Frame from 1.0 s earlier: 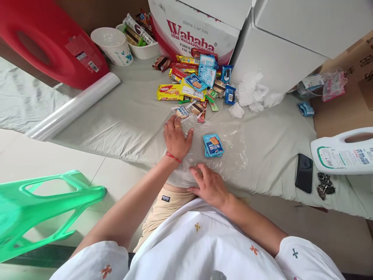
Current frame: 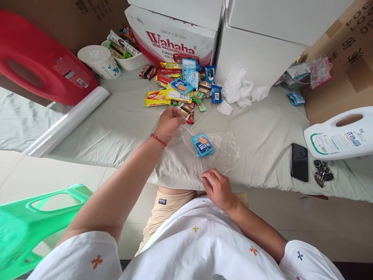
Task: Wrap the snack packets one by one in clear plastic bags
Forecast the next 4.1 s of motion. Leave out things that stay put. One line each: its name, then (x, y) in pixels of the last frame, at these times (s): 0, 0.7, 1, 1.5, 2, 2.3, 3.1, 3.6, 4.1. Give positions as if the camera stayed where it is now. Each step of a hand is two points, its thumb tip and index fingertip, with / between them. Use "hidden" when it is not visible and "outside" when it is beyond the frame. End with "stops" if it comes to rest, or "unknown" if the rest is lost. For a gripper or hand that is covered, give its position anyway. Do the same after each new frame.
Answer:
blue biscuit packet: (203, 145) (203, 145) (203, 145) (203, 145) (203, 145) (203, 145) (203, 145) (203, 145) (207, 155)
clear plastic wrap sheet: (210, 150) (213, 154) (212, 160) (213, 160) (206, 162) (203, 156) (205, 146) (205, 145) (213, 146)
left hand: (185, 121)/(181, 115) (198, 143)/(208, 131) (183, 169)/(189, 165) (201, 163)/(202, 153) (178, 139)/(176, 145) (167, 145)/(170, 136) (178, 141)/(176, 146) (178, 144)/(183, 138) (204, 150)/(205, 152)
right hand: (204, 178)/(200, 179) (211, 185)/(205, 186) (230, 187)/(221, 187) (230, 185)/(221, 185) (227, 186)/(222, 188) (228, 185)/(224, 187) (233, 158)/(234, 160) (232, 155)/(233, 156) (239, 141)/(237, 141)

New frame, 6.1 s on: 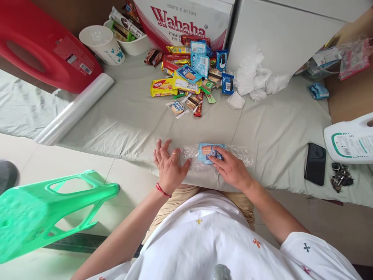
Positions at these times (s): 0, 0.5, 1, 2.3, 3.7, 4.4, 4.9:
blue biscuit packet: (211, 153) (218, 153) (214, 153) (220, 150) (210, 167) (216, 169) (212, 169)
clear plastic wrap sheet: (216, 154) (224, 154) (223, 155) (222, 150) (210, 165) (216, 167) (214, 168)
left hand: (189, 158)/(183, 153) (215, 148)/(215, 151) (213, 158)/(222, 148) (214, 158)/(222, 152) (210, 161)/(205, 163) (217, 159)/(212, 161) (214, 158)/(210, 153)
right hand: (216, 164)/(206, 159) (216, 163)/(206, 158) (232, 154)/(234, 149) (205, 166)/(202, 157) (214, 159)/(210, 163) (222, 157)/(217, 154) (240, 153)/(233, 153)

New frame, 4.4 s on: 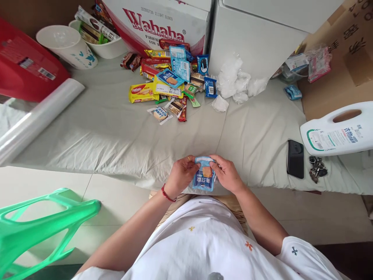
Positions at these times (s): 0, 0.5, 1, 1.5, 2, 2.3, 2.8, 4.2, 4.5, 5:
blue biscuit packet: (203, 174) (200, 175) (201, 185) (301, 92) (292, 89) stops
clear plastic wrap sheet: (203, 173) (202, 174) (200, 183) (301, 93) (292, 89) stops
clear plastic wrap sheet: (220, 103) (220, 103) (220, 103) (220, 103) (220, 103) (218, 103) (195, 152) (201, 162) (201, 155) (204, 155)
left hand: (204, 164)/(199, 166) (201, 163)/(197, 158) (199, 174)/(202, 170) (183, 170)/(182, 167) (164, 158)/(171, 153) (174, 158)/(179, 156) (189, 149)/(188, 140) (195, 156)/(194, 160) (183, 151)/(183, 156) (213, 171)/(208, 168)
right hand: (209, 162)/(205, 159) (226, 156)/(220, 156) (205, 176)/(215, 181) (311, 96)/(308, 104) (247, 128)/(248, 130) (225, 111)/(224, 107) (202, 158)/(204, 158) (211, 157)/(213, 158) (218, 158)/(221, 159) (216, 156)/(218, 159)

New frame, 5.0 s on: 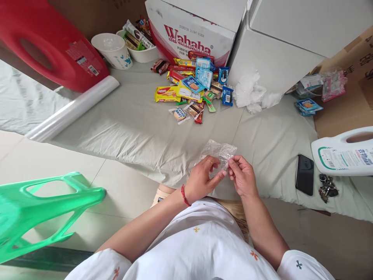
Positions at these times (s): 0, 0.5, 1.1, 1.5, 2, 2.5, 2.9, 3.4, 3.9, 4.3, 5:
clear plastic wrap sheet: (219, 156) (223, 154) (222, 156) (219, 163) (224, 171) (234, 172) (230, 176) (217, 165) (220, 167) (216, 168) (208, 153)
left hand: (225, 172)/(220, 169) (222, 164)/(217, 170) (221, 164)/(216, 171) (204, 154)/(202, 161) (187, 144)/(184, 149) (229, 174)/(221, 163) (217, 163)/(212, 168) (202, 149)/(197, 157) (207, 157)/(198, 163) (203, 155)/(195, 163) (192, 142)/(191, 150)
right hand: (229, 159)/(230, 163) (219, 168)/(220, 169) (225, 163)/(224, 164) (235, 161)/(234, 162) (251, 164)/(251, 165) (252, 164)/(250, 164) (255, 172)/(252, 176) (235, 183)/(234, 173) (254, 159)/(251, 163) (252, 148)/(249, 150) (222, 171)/(212, 179)

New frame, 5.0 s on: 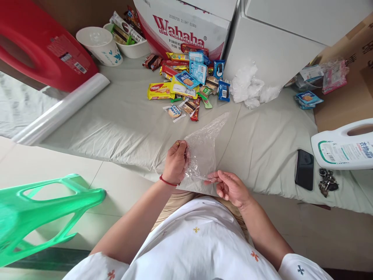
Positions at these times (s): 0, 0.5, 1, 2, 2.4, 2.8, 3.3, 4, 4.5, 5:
clear plastic wrap sheet: (203, 152) (205, 154) (208, 147) (210, 150) (211, 149) (213, 147) (216, 153) (218, 152) (213, 156) (214, 155)
left hand: (187, 140)/(186, 149) (188, 146)/(179, 140) (215, 180)/(218, 183) (210, 170)/(208, 177) (215, 175)/(215, 180) (220, 171)/(216, 176) (210, 163)/(206, 170) (221, 177)/(209, 154) (187, 147)/(187, 156) (187, 153)/(187, 161)
right hand: (219, 170)/(209, 178) (221, 176)/(219, 179) (221, 176)/(222, 180) (220, 177)/(219, 180) (225, 174)/(224, 179) (215, 183)/(218, 176) (228, 171)/(228, 175) (223, 168)/(223, 172) (231, 170)/(231, 173) (224, 158)/(228, 150)

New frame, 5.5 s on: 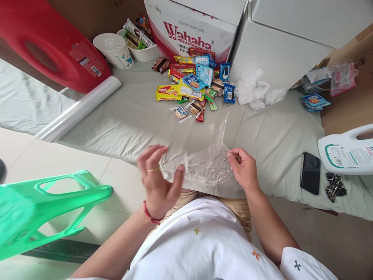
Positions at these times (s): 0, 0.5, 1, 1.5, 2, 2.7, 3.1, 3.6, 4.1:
clear plastic wrap sheet: (207, 165) (213, 165) (207, 166) (205, 167) (213, 168) (213, 168) (209, 162) (218, 165) (216, 159)
left hand: (183, 166)/(170, 150) (190, 139)/(188, 148) (185, 144)/(184, 153) (182, 147)/(182, 156) (180, 153)/(180, 161) (205, 141)/(199, 146) (177, 130)/(174, 133) (206, 149)/(205, 147) (197, 142)/(198, 130)
right hand: (228, 153)/(228, 157) (237, 158)/(237, 161) (226, 163)/(224, 152) (224, 168)/(226, 158) (239, 148)/(237, 151) (242, 148)/(241, 151) (243, 146)/(244, 150) (233, 135)/(237, 131) (237, 124)/(237, 127)

